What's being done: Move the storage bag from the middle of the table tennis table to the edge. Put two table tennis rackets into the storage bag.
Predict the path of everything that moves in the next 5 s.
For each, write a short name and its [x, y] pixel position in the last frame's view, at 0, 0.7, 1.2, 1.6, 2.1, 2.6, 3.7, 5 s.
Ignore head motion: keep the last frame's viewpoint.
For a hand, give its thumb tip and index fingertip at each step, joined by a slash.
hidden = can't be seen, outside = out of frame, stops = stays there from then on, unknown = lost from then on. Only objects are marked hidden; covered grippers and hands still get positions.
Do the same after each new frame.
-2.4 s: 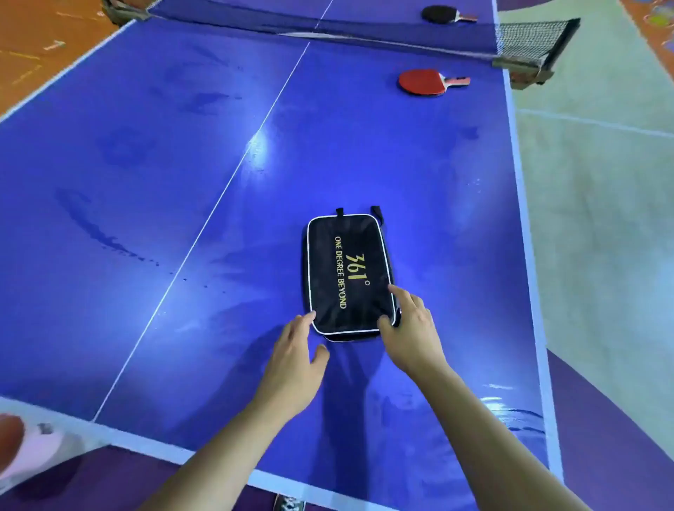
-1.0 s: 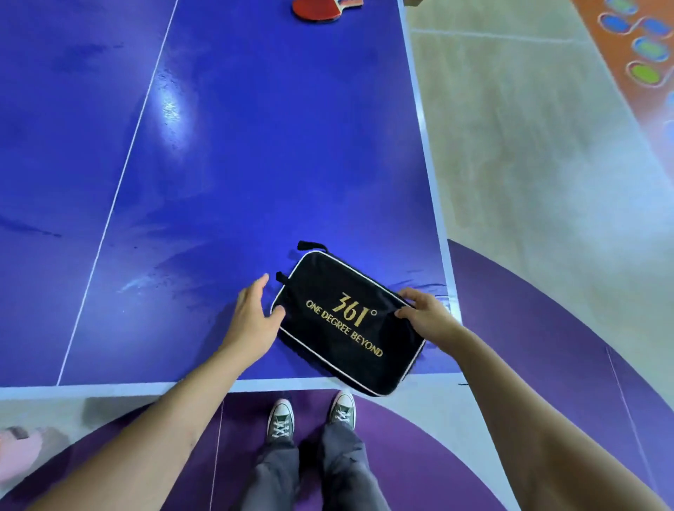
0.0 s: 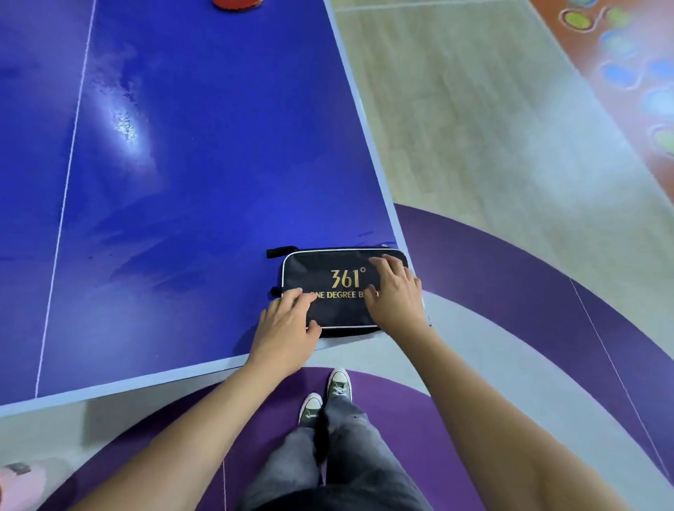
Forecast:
red table tennis racket: [238, 3] [238, 3] [238, 3] [238, 3] [238, 3] [238, 3] [238, 6] outside
left hand: [312, 319]/[312, 293] [437, 246]/[439, 233] [469, 172]/[461, 161] [443, 73]/[434, 64] outside outside outside outside
right hand: [370, 287]/[373, 259] [489, 236]/[490, 203] [508, 154]/[498, 127] [474, 55]/[462, 33] outside outside outside outside

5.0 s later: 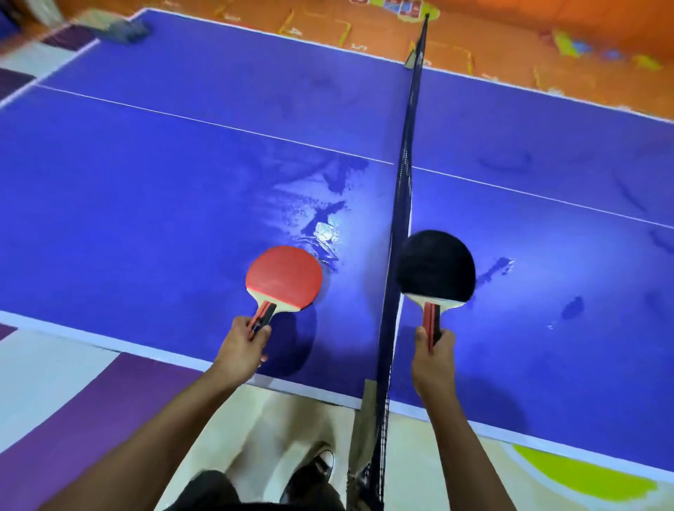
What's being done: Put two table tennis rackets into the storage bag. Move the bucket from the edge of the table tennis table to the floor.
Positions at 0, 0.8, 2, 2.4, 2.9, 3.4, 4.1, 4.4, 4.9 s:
red table tennis racket: [282, 282] outside outside outside outside outside hidden hidden hidden
black table tennis racket: [435, 274] [85, 256] outside outside outside outside outside stops
left hand: [265, 327]/[258, 332] outside outside outside outside outside outside outside outside
right hand: [422, 328]/[428, 337] [53, 318]/[70, 327] outside outside outside outside outside outside outside

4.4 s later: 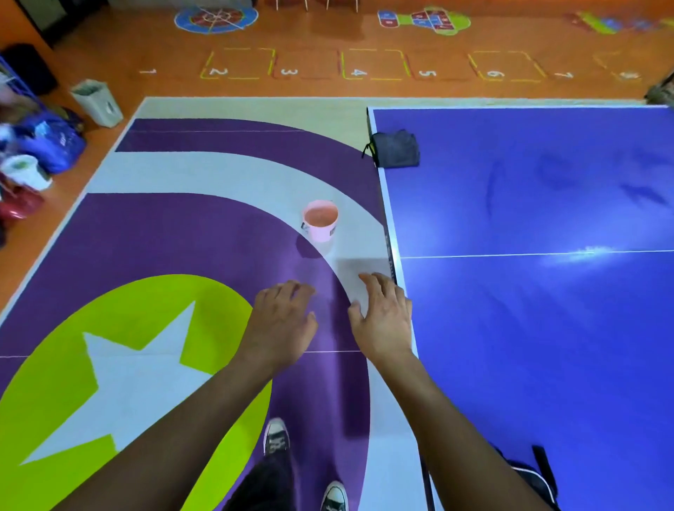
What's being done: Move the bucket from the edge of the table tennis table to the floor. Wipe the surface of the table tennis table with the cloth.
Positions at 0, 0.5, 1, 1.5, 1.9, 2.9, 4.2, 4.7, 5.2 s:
dark gray cloth: [395, 149] [395, 149] [395, 149] [395, 149] [395, 149] [395, 149] [406, 219] [412, 250] [394, 165]
left hand: [309, 317]/[310, 301] [289, 177]/[295, 172] [305, 106]/[310, 109] [312, 67]/[319, 69] [309, 46]/[317, 53] [393, 82]/[396, 93] [449, 172]/[460, 186] stops
right hand: [358, 303]/[365, 279] [325, 177]/[334, 164] [339, 118]/[348, 111] [342, 86]/[353, 82] [333, 69]/[345, 68] [388, 120]/[395, 126] [430, 207]/[428, 220] [434, 235]/[436, 249] [413, 154]/[412, 164]

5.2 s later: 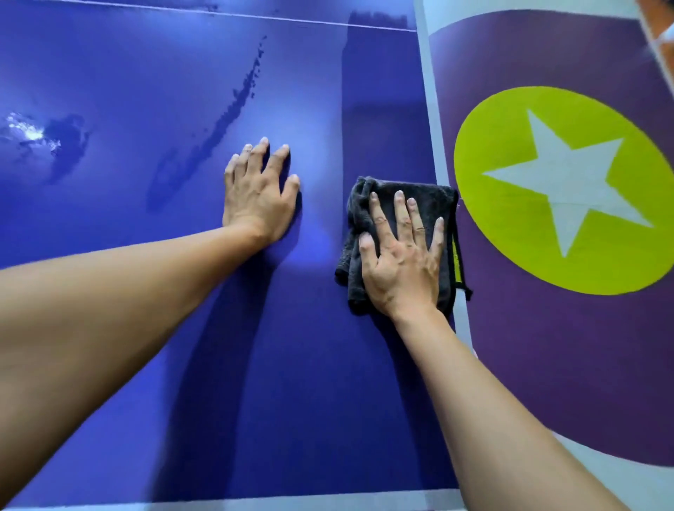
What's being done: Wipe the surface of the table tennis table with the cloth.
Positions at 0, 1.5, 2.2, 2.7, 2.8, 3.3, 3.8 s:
dark gray cloth: [400, 247] [332, 173] [352, 38] [303, 134] [297, 166] [245, 407] [237, 386]
left hand: [290, 177]/[280, 150] [190, 157]/[192, 138] [212, 81]/[221, 58] [185, 82]/[197, 66] [178, 131]/[189, 112] [95, 410]/[102, 360] [82, 371]/[100, 336]
right hand: [368, 236]/[378, 196] [291, 160]/[305, 124] [319, 23]/[330, 3] [265, 125]/[271, 92] [256, 159]/[263, 123] [182, 410]/[197, 352] [176, 382]/[195, 324]

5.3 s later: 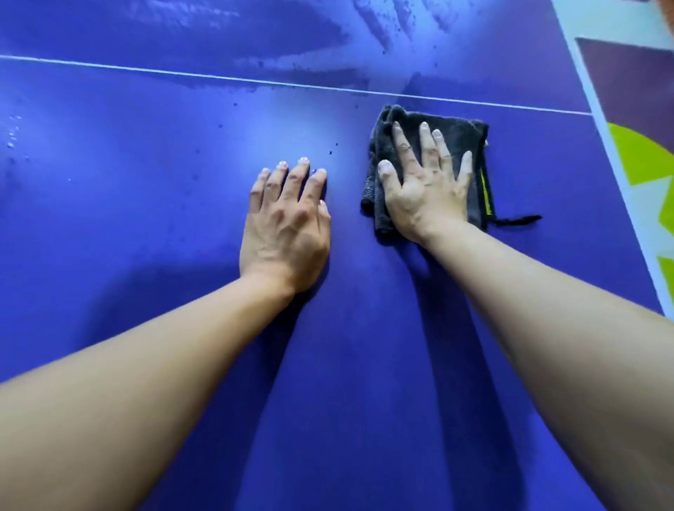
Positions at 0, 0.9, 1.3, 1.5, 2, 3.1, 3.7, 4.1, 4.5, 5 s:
dark gray cloth: [428, 175] outside outside outside [349, 194] [217, 460] outside [187, 361] [232, 128] [215, 111]
left hand: [314, 202]/[312, 176] outside outside outside [87, 277]/[94, 234] [47, 372]/[65, 312] outside outside/[17, 329] [20, 294]/[43, 248] [21, 292]/[47, 250]
right hand: [386, 163]/[400, 127] outside outside outside/[276, 497] [305, 184]/[317, 146] [154, 464]/[168, 392] outside [133, 358]/[136, 300] [192, 124]/[199, 86] [172, 106]/[176, 70]

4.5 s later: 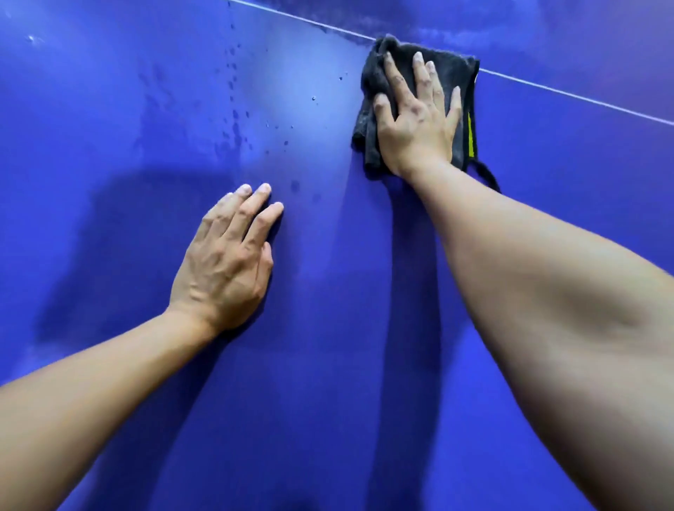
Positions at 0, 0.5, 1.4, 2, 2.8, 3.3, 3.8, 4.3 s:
dark gray cloth: [417, 109] [403, 89] outside [343, 377] [415, 138] [525, 122] outside [484, 135]
left hand: [260, 243]/[269, 205] [259, 241]/[271, 206] outside/[171, 490] [250, 382]/[253, 335] [359, 223]/[359, 194] [475, 245]/[458, 210] [481, 244]/[459, 211] [385, 298]/[370, 254]
right hand: [385, 100]/[393, 60] [369, 78]/[372, 38] outside [305, 363]/[315, 316] [386, 121]/[394, 81] [505, 104]/[515, 67] [669, 154]/outside [453, 120]/[473, 83]

